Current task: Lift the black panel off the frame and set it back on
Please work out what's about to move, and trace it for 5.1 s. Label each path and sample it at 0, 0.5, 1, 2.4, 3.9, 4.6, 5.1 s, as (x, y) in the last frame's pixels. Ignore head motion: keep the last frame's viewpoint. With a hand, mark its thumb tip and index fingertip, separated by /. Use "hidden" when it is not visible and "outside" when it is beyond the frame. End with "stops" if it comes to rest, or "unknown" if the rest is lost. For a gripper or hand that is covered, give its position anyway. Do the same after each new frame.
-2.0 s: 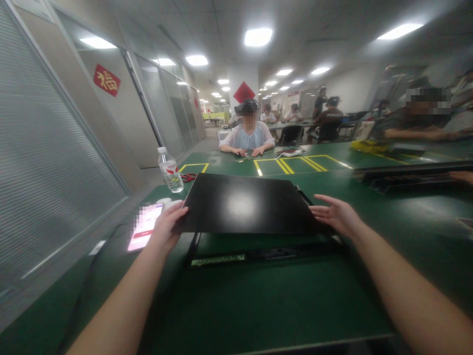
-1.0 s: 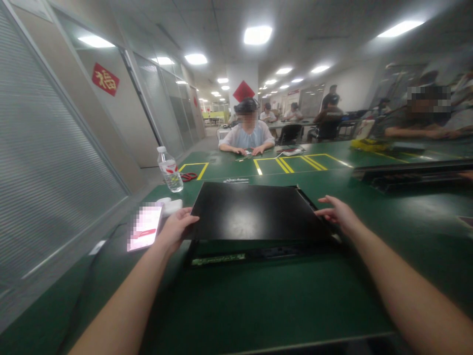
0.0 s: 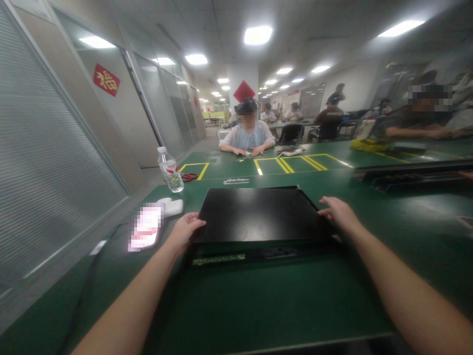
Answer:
right hand: (323, 198)/(319, 204) (319, 200)/(317, 206) (318, 202)/(316, 208) (318, 204)/(316, 209) (320, 206)/(318, 209) (321, 209)/(318, 210) (320, 212)/(318, 211)

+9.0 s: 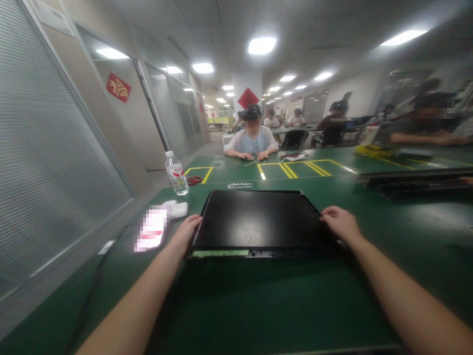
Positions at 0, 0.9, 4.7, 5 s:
flat black panel: (262, 218) (261, 219) (355, 198) (339, 198)
left hand: (207, 217)/(201, 217) (206, 220)/(211, 212) (201, 229)/(205, 222) (202, 228)/(203, 219)
right hand: (325, 217)/(322, 216) (323, 218)/(320, 217) (365, 214)/(376, 212) unknown

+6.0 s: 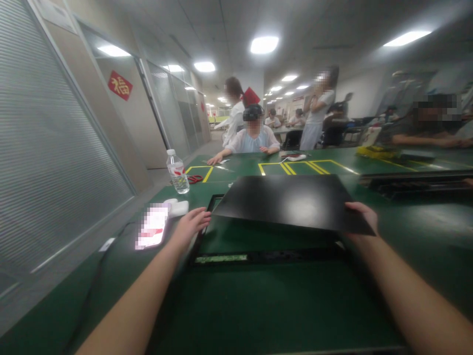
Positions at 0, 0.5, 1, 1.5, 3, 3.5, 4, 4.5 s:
flat black panel: (290, 200) (271, 208) (255, 208) (258, 211) (262, 216) stops
left hand: (208, 214)/(207, 210) (206, 215)/(208, 207) (202, 213)/(203, 206) (206, 216)/(206, 209) (215, 224)/(213, 216) stops
right hand: (342, 203)/(340, 203) (328, 211)/(318, 207) (323, 210)/(318, 202) (327, 204)/(321, 202) (328, 207)/(325, 209) (324, 208)/(323, 213) (322, 210)/(321, 213) (321, 212)/(321, 215)

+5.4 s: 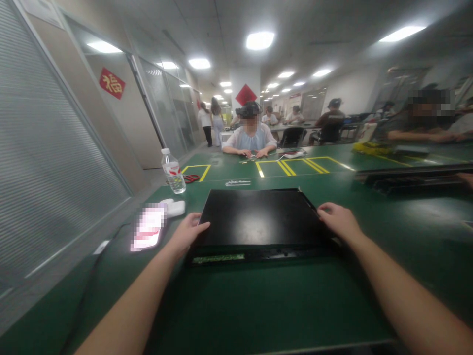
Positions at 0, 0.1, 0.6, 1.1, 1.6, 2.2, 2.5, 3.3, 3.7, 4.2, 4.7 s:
left hand: (212, 223)/(206, 217) (213, 223)/(206, 217) (211, 227)/(206, 221) (211, 231)/(206, 227) (212, 222)/(203, 224) (213, 224)/(206, 224) (202, 226)/(196, 228) (199, 224)/(196, 227) (204, 221)/(202, 221) (208, 219)/(206, 214) (207, 215)/(208, 212)
right hand: (320, 212)/(318, 213) (320, 212)/(318, 213) (321, 212)/(318, 213) (321, 213)/(317, 214) (317, 214)/(316, 214) (315, 213)/(314, 213) (315, 216)/(313, 215) (323, 221)/(320, 218) stops

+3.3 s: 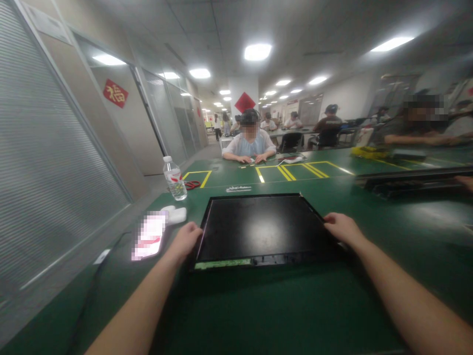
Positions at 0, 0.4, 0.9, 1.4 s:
left hand: (201, 231)/(198, 235) (206, 228)/(204, 228) (209, 225)/(208, 221) (209, 222)/(210, 218)

